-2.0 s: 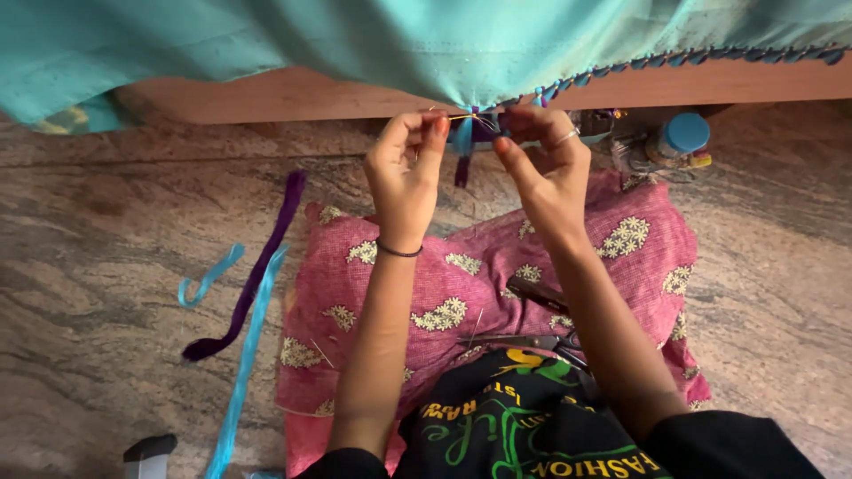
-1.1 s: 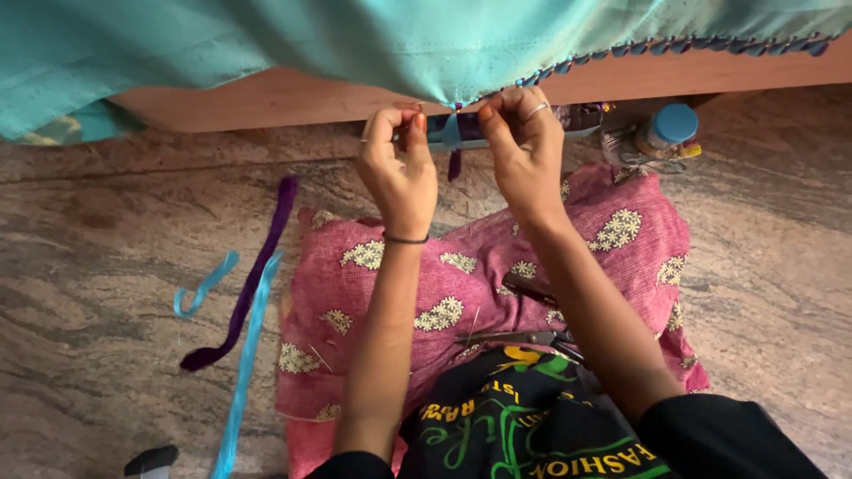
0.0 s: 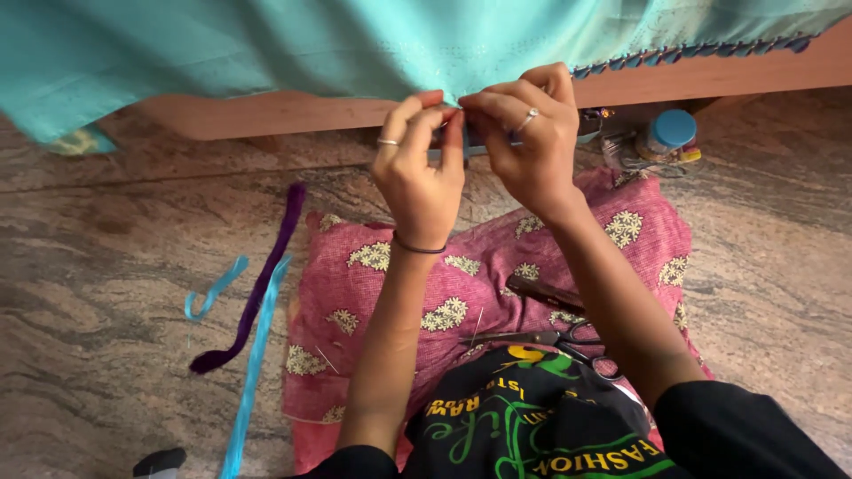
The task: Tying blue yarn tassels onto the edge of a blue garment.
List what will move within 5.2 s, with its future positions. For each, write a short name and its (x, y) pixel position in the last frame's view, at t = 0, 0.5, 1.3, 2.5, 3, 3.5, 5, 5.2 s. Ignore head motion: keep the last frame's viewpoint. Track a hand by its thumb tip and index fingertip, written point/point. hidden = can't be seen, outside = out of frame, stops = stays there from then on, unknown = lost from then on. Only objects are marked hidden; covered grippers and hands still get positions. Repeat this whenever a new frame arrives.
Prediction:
turquoise garment with tassels: (450, 45) (455, 46) (462, 60) (452, 70) (450, 73) (452, 71) (434, 77) (434, 74)
large black-handled scissors: (546, 338) (546, 338) (546, 338) (546, 338) (546, 338) (550, 338) (535, 211) (536, 212)
short blue yarn piece: hidden hidden (473, 133) (459, 137) (452, 125) (456, 126) hidden (440, 124)
short purple yarn piece: (463, 167) (462, 168) (471, 175) (463, 162) (452, 172) (466, 143) (457, 169) (459, 169)
thin gold thread: hidden (465, 110) (486, 102) (469, 114) (460, 120) (452, 125) (433, 131) hidden
left hand: (456, 116)/(447, 114) (456, 107)/(448, 108) (474, 113)/(464, 122) (447, 104)/(459, 109) (451, 137)/(455, 141) (449, 142)/(448, 142) (419, 144)/(421, 142) (423, 145)/(425, 145)
right hand: (476, 112)/(472, 98) (478, 119)/(479, 112) (519, 93)/(516, 89) (495, 106)/(500, 101) (465, 165)/(465, 153) (594, 367)/(575, 352) (589, 267)/(585, 268) (579, 266)/(583, 270)

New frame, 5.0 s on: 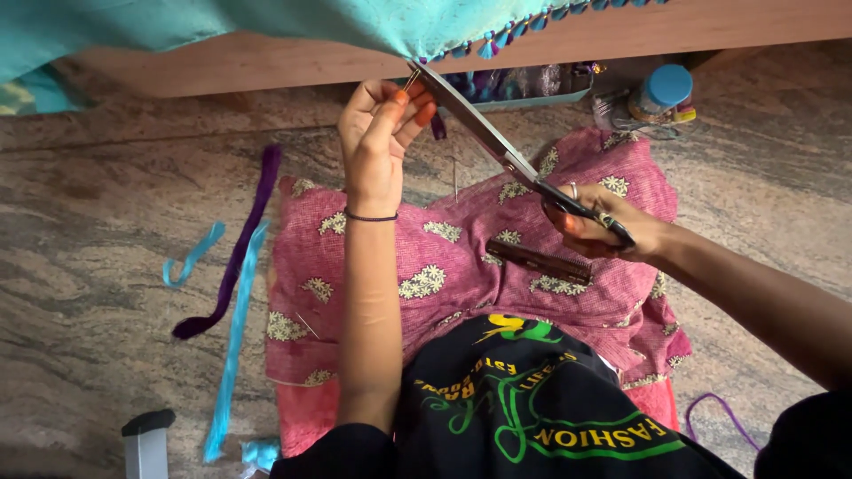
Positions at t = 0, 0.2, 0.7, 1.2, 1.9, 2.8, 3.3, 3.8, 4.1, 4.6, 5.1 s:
turquoise garment with tassels: (413, 23) (414, 19) outside (396, 5) (399, 9) (409, 13) (412, 13) outside stops
large black-handled scissors: (519, 166) (520, 168) (555, 128) (561, 91) (532, 69) (534, 71) (529, 69) (550, 261) (538, 310) (519, 297) (519, 297)
short blue yarn piece: hidden (419, 73) (414, 90) (411, 104) (416, 105) (420, 103) (410, 112) (402, 120) (399, 121) (408, 133) hidden
short purple yarn piece: (438, 124) (443, 124) (428, 104) (403, 135) (411, 143) (419, 139) (429, 143) (405, 133) (405, 126) (431, 146) (407, 240)
left hand: (396, 95)/(399, 94) (401, 97)/(403, 97) (408, 57)/(423, 53) (408, 66)/(423, 66) (414, 77)/(431, 71) (416, 74)/(431, 71) (420, 59)/(428, 56) (393, 100)/(405, 99) (389, 100)/(399, 100) (401, 114)/(412, 113) (403, 89)/(396, 76)
right hand: (574, 226)/(571, 228) (564, 226)/(569, 230) (587, 183)/(597, 187) (600, 156)/(640, 128) (581, 133)/(616, 99) (582, 134)/(605, 96) (568, 135)/(605, 97) (570, 287)/(578, 279) (559, 327)/(545, 306) (461, 205)/(462, 219) (456, 259)/(454, 276)

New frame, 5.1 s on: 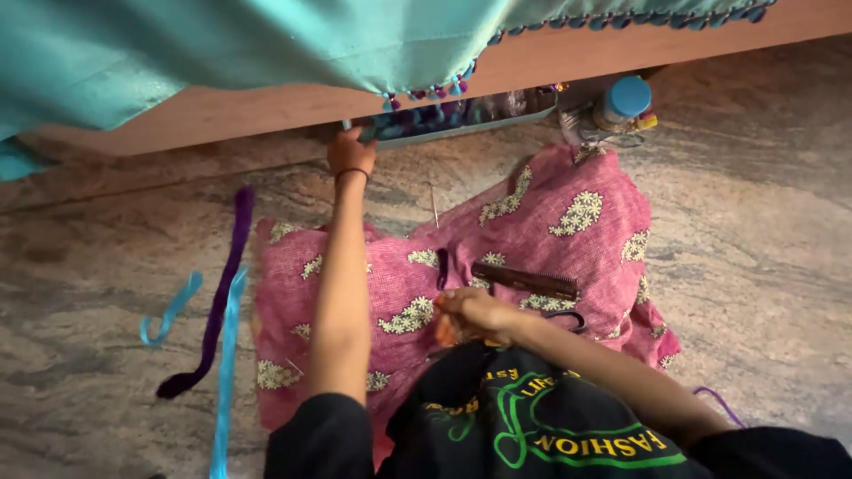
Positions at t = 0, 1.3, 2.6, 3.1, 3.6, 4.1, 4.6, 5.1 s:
turquoise garment with tassels: (393, 40) (356, 42) (348, 58) (334, 28) (344, 42) (352, 47) (349, 50) (345, 53)
left hand: (371, 138)/(364, 127) (384, 117)/(386, 109) (377, 105)/(389, 100) (423, 106)/(416, 140) (420, 107)/(417, 114) (447, 100)/(438, 138) (441, 101)/(430, 146) (435, 108)/(446, 105)
right hand: (439, 299)/(438, 316) (411, 141)/(409, 140) (450, 84)/(453, 85) (507, 79)/(499, 77) (608, 45)/(601, 46) (611, 43)/(608, 42) (603, 48)/(596, 56) (603, 45)/(593, 51)

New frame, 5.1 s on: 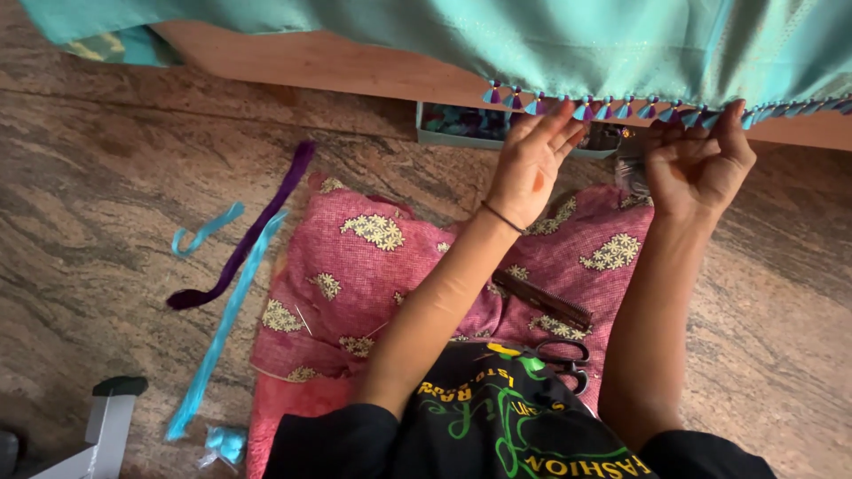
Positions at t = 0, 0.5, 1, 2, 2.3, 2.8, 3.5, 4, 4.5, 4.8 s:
left hand: (558, 116)/(568, 117) (580, 116)/(584, 110) (580, 113)/(581, 111) (577, 111)/(578, 108) (576, 109)/(575, 111) (569, 116)/(571, 93) (503, 105)/(521, 112) (470, 84)/(478, 80) (489, 91)/(488, 101) (495, 89)/(492, 97)
right hand: (743, 107)/(731, 110) (741, 112)/(733, 109) (744, 109)/(730, 105) (740, 110)/(729, 108) (737, 110)/(722, 115) (735, 111)/(717, 103) (732, 108)/(715, 102) (744, 110)/(725, 109) (739, 114)/(725, 118) (744, 110)/(731, 110)

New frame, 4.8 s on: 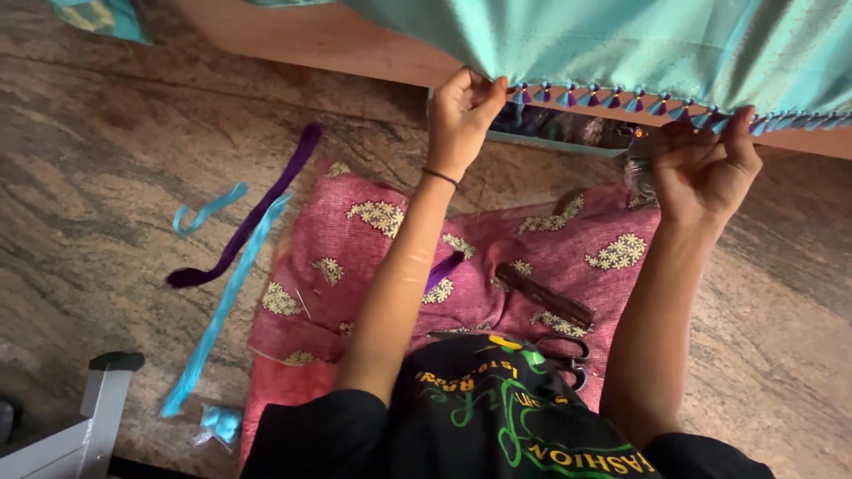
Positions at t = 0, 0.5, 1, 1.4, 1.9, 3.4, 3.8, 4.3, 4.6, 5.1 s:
turquoise garment with tassels: (509, 35) (505, 29) (501, 28) (500, 29) (518, 27) (525, 20) (534, 12) (534, 14) (535, 18) (532, 29)
left hand: (503, 82)/(500, 90) (523, 95)/(523, 86) (524, 97)/(521, 91) (476, 95)/(514, 95) (462, 86)/(516, 80) (552, 98)/(558, 88) (547, 104)/(551, 108) (492, 89)/(543, 86) (488, 86)/(540, 77) (566, 98)/(574, 100)
right hand: (753, 113)/(740, 113) (748, 114)/(738, 108) (743, 117)/(730, 110) (743, 114)/(731, 110) (742, 113)/(728, 107) (597, 110)/(595, 98) (592, 111)/(588, 104) (765, 97)/(742, 109) (779, 100)/(759, 100) (779, 107)/(753, 102)

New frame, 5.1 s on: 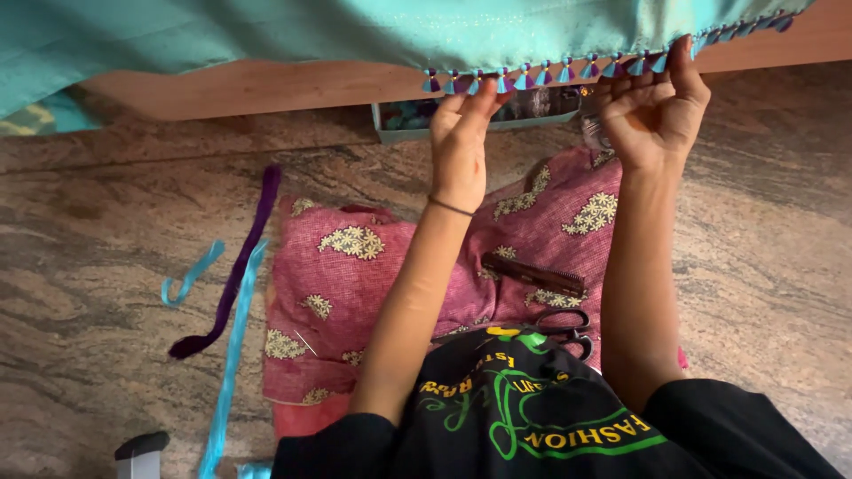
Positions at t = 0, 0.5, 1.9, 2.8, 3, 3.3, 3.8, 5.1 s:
turquoise garment with tassels: (430, 32) (423, 35) (424, 37) (418, 22) (417, 26) (409, 48) (442, 30) (440, 26)
large black-handled scissors: (524, 330) (524, 330) (524, 330) (528, 326) (528, 332) (519, 322) (594, 144) (579, 175)
left hand: (480, 91)/(490, 90) (481, 86)/(477, 104) (404, 110)/(465, 90) (439, 85)/(443, 96) (437, 91)/(447, 97) (408, 75)/(422, 80) (451, 105)/(456, 92) (432, 85)/(435, 69)
right hand: (689, 44)/(665, 45) (684, 55)/(666, 57) (552, 83)/(568, 58) (558, 328)/(552, 321) (571, 349)/(557, 340) (554, 330)/(535, 309) (590, 204)/(629, 174) (594, 212)/(621, 200)

